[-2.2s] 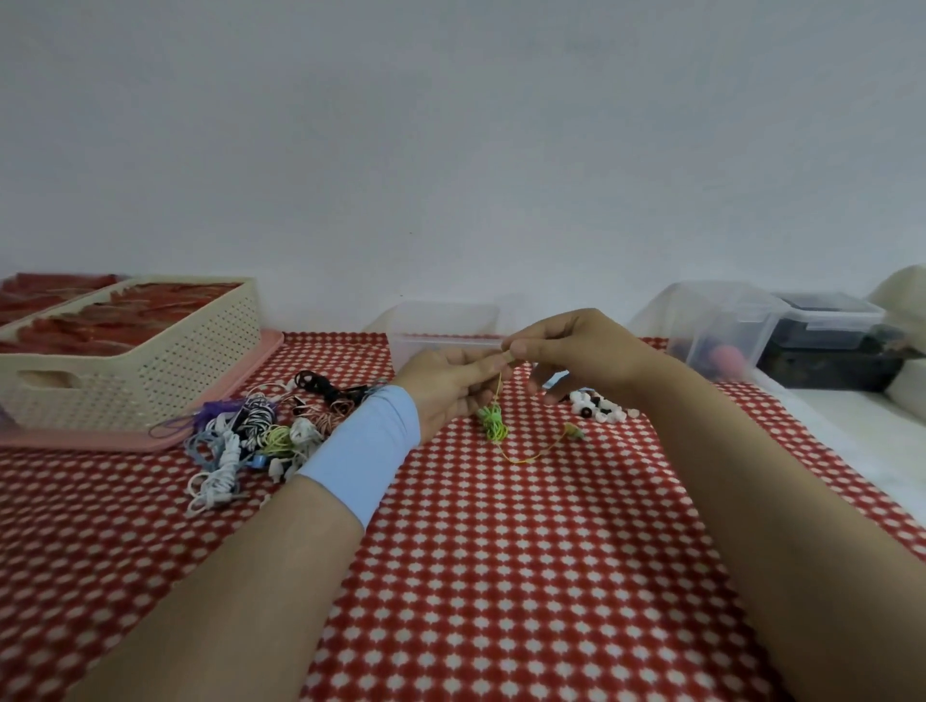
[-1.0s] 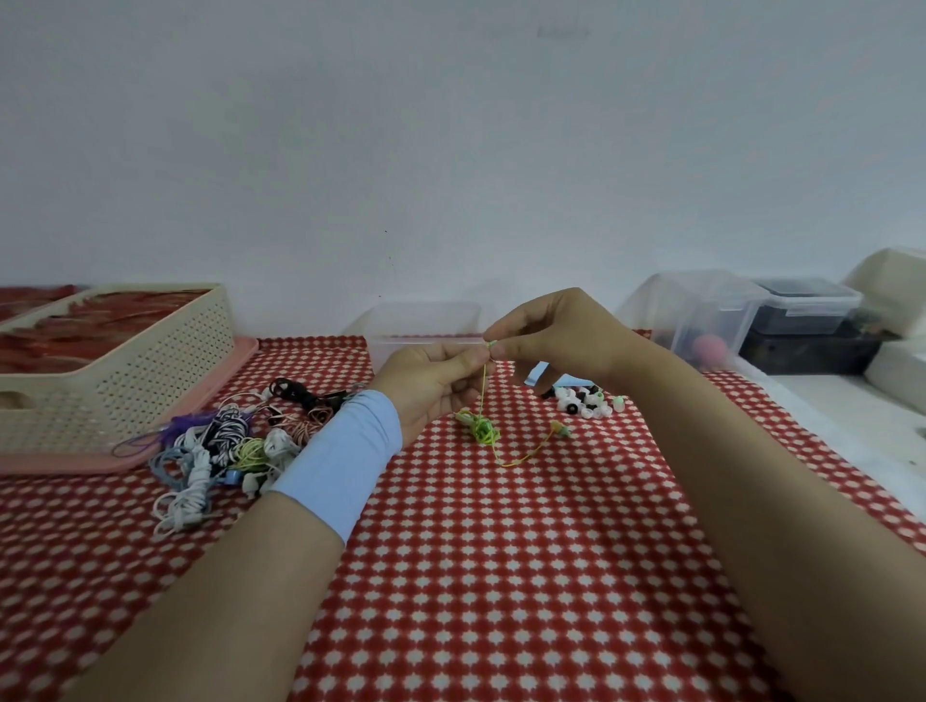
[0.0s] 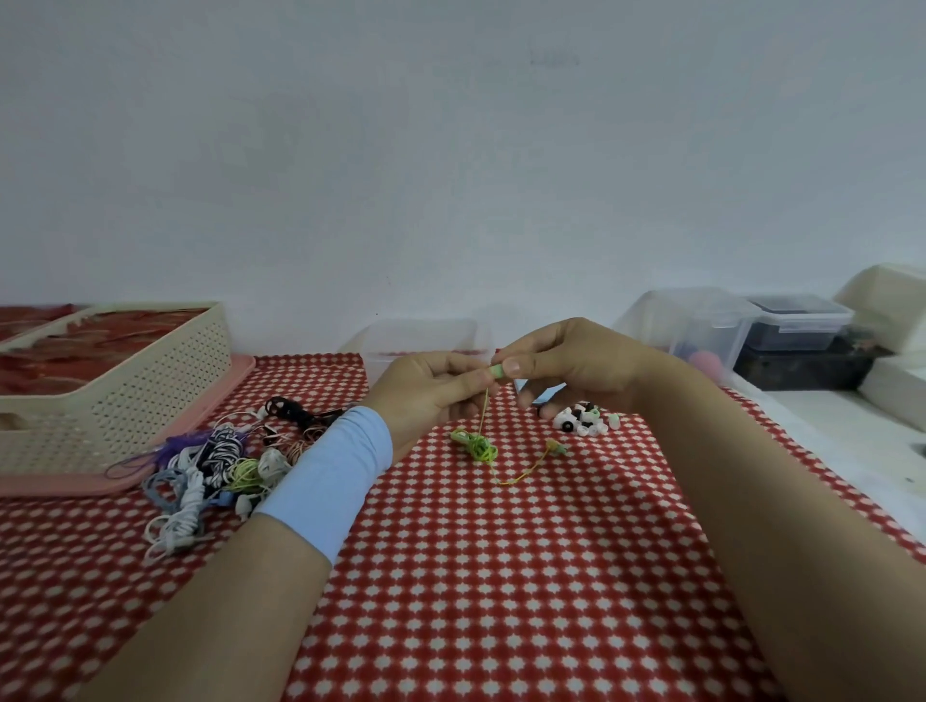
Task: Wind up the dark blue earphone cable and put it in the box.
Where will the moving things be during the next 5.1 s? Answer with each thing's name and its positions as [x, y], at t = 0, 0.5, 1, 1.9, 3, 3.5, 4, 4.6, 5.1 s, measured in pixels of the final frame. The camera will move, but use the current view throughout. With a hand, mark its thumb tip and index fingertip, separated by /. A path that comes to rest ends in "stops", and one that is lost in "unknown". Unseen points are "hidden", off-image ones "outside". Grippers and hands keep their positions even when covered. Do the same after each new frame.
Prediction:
yellow-green earphones: [477, 447] [475, 458] [490, 470] [470, 453] stops
left hand: [488, 381]/[493, 377] [493, 410]/[497, 395] [570, 433]/[565, 431] [483, 374]/[486, 365] [479, 380]/[486, 376] [480, 386]/[490, 383] [478, 379]/[481, 378] [479, 377]/[478, 376] [482, 389]/[488, 379]
right hand: [503, 370]/[495, 372] [615, 420]/[614, 404] [598, 404]/[595, 402] [498, 361]/[485, 371] [495, 368]/[486, 372] [495, 372]/[483, 375] [491, 374]/[484, 374] [483, 375]/[478, 373] [497, 379]/[483, 379]

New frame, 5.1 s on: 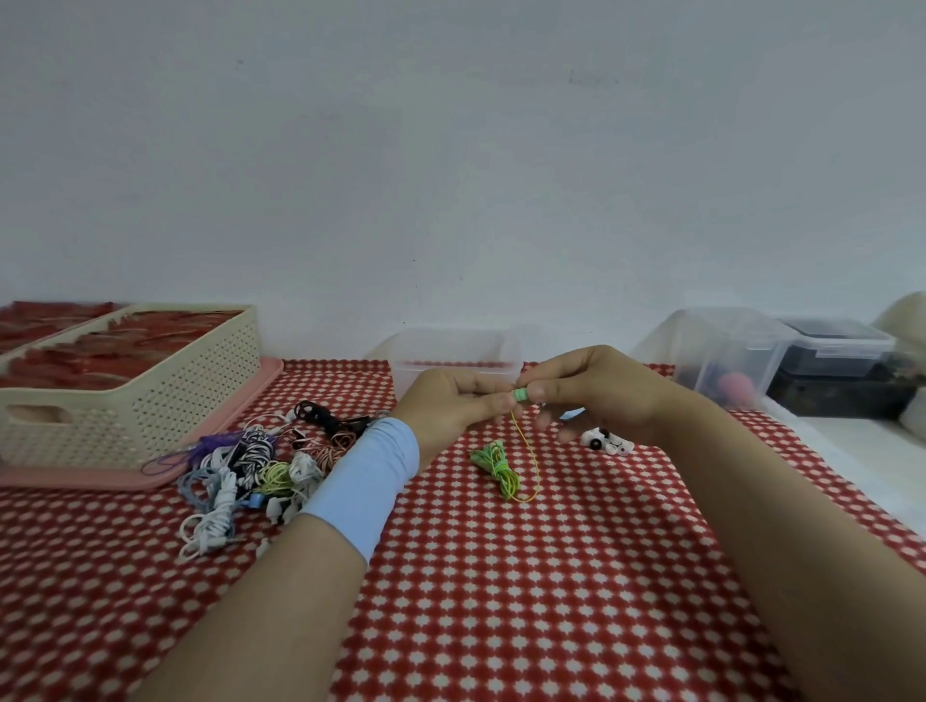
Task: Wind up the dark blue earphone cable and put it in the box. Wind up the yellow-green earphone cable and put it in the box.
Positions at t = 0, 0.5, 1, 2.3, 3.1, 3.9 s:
yellow-green earphones: [498, 468] [497, 466] [498, 466] [498, 466] [496, 457] [462, 349]
left hand: [513, 402]/[519, 392] [514, 409]/[515, 402] [508, 387]/[508, 383] [509, 404]/[516, 396] [486, 402]/[477, 404] [438, 345]/[437, 349]
right hand: [529, 392]/[514, 392] [528, 406]/[519, 406] [513, 386]/[508, 380] [522, 398]/[503, 394] [496, 473]/[516, 460] [476, 351]/[467, 351]

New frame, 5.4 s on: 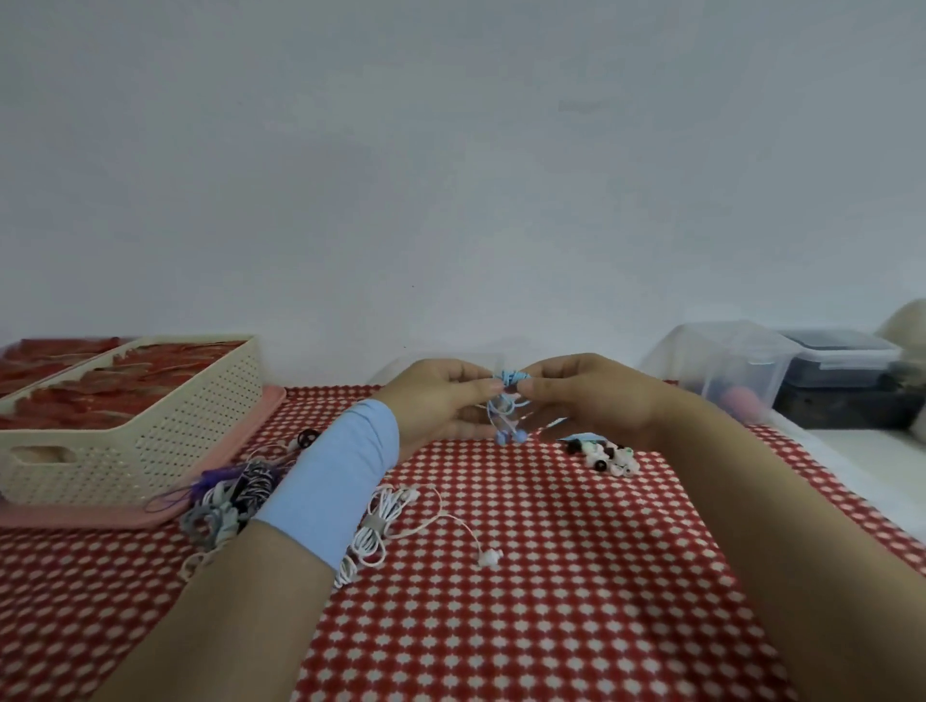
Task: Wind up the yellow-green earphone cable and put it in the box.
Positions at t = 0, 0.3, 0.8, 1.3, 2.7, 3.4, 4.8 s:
light blue earphones: [506, 407] [538, 454] [516, 484] [531, 480] [517, 452] [515, 450] [525, 454]
left hand: [502, 389]/[505, 392] [543, 432]/[541, 444] [541, 463]/[544, 459] [547, 483]/[547, 468] [528, 405]/[537, 408] [520, 402]/[529, 401] [517, 395]/[533, 401]
right hand: [518, 387]/[506, 401] [556, 422]/[556, 438] [592, 428]/[574, 429] [625, 455]/[603, 446] [591, 475]/[590, 461] [555, 420]/[553, 424] [531, 388]/[520, 397]

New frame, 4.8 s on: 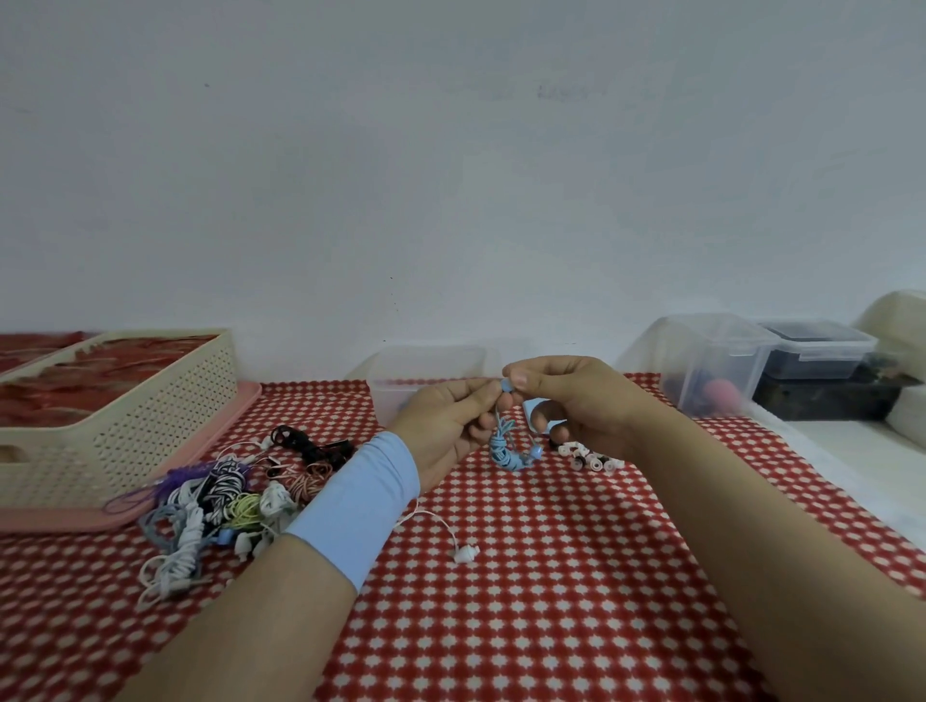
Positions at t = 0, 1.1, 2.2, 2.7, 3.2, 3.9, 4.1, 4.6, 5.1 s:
light blue earphones: [506, 449] [501, 458] [492, 465] [472, 460] [482, 470] [499, 461] [498, 458] [499, 468] [501, 464]
left hand: [496, 388]/[512, 395] [498, 401]/[514, 402] [494, 398]/[510, 400] [473, 427]/[468, 432] [482, 441]/[488, 442] [498, 398]/[504, 391] [498, 396]/[508, 392] [509, 408]/[517, 407] [500, 401]/[503, 398]
right hand: [510, 381]/[499, 390] [515, 393]/[507, 394] [509, 393]/[503, 399] [574, 478]/[563, 467] [530, 441]/[526, 437] [517, 389]/[502, 392] [516, 392]/[501, 395] [520, 405]/[502, 406] [510, 401]/[504, 397]

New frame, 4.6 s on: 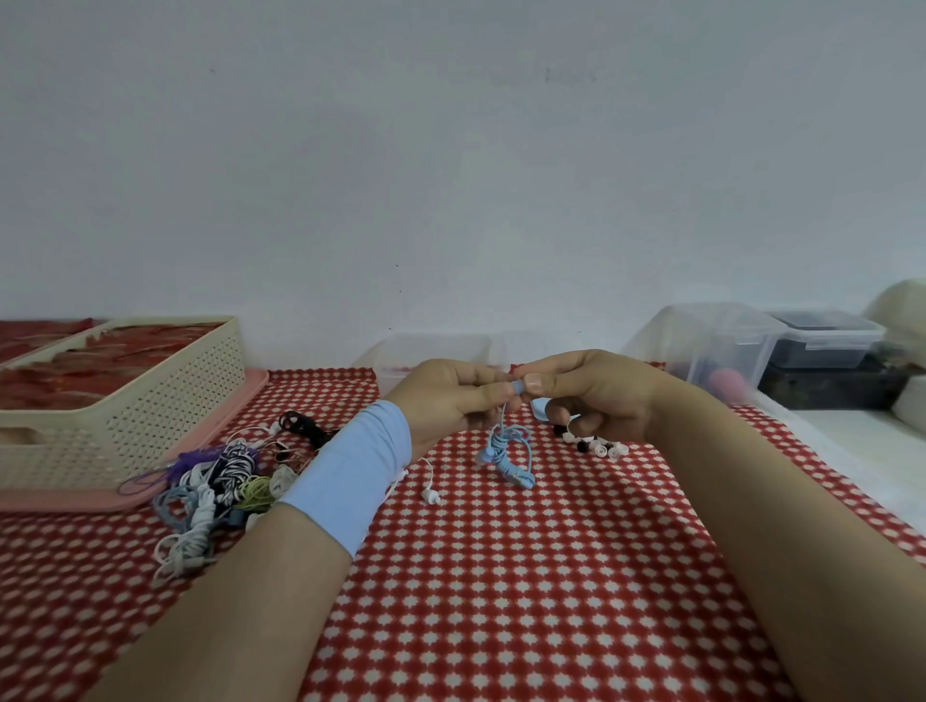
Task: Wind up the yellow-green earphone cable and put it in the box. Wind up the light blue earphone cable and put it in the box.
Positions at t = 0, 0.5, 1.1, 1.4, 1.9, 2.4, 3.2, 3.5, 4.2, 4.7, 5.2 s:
light blue earphones: [505, 453] [506, 450] [497, 442] [495, 456] [494, 452] [484, 419] [472, 332] [451, 362] [451, 362] hidden hidden
black earphones: [304, 428] [304, 428] [304, 428] [304, 428] [304, 428] [304, 428] [304, 428] [304, 428] [292, 424] [294, 356] [523, 373]
left hand: [514, 394]/[523, 393] [506, 388]/[509, 384] [498, 382]/[509, 382] [502, 397]/[512, 396] [501, 396]/[510, 395] [486, 369]/[492, 363] [424, 309]/[426, 303] [405, 343]/[419, 331] [287, 422]/[324, 404] [343, 380]/[350, 373] [516, 390]/[515, 394]
right hand: [525, 391]/[508, 391] [516, 388]/[510, 383] [520, 369]/[504, 363] [516, 392]/[501, 394] [516, 390]/[503, 393] [505, 357]/[491, 353] [482, 331]/[479, 332] [457, 341]/[452, 323] [335, 419]/[338, 430] [372, 380]/[366, 382] [529, 377]/[519, 394]

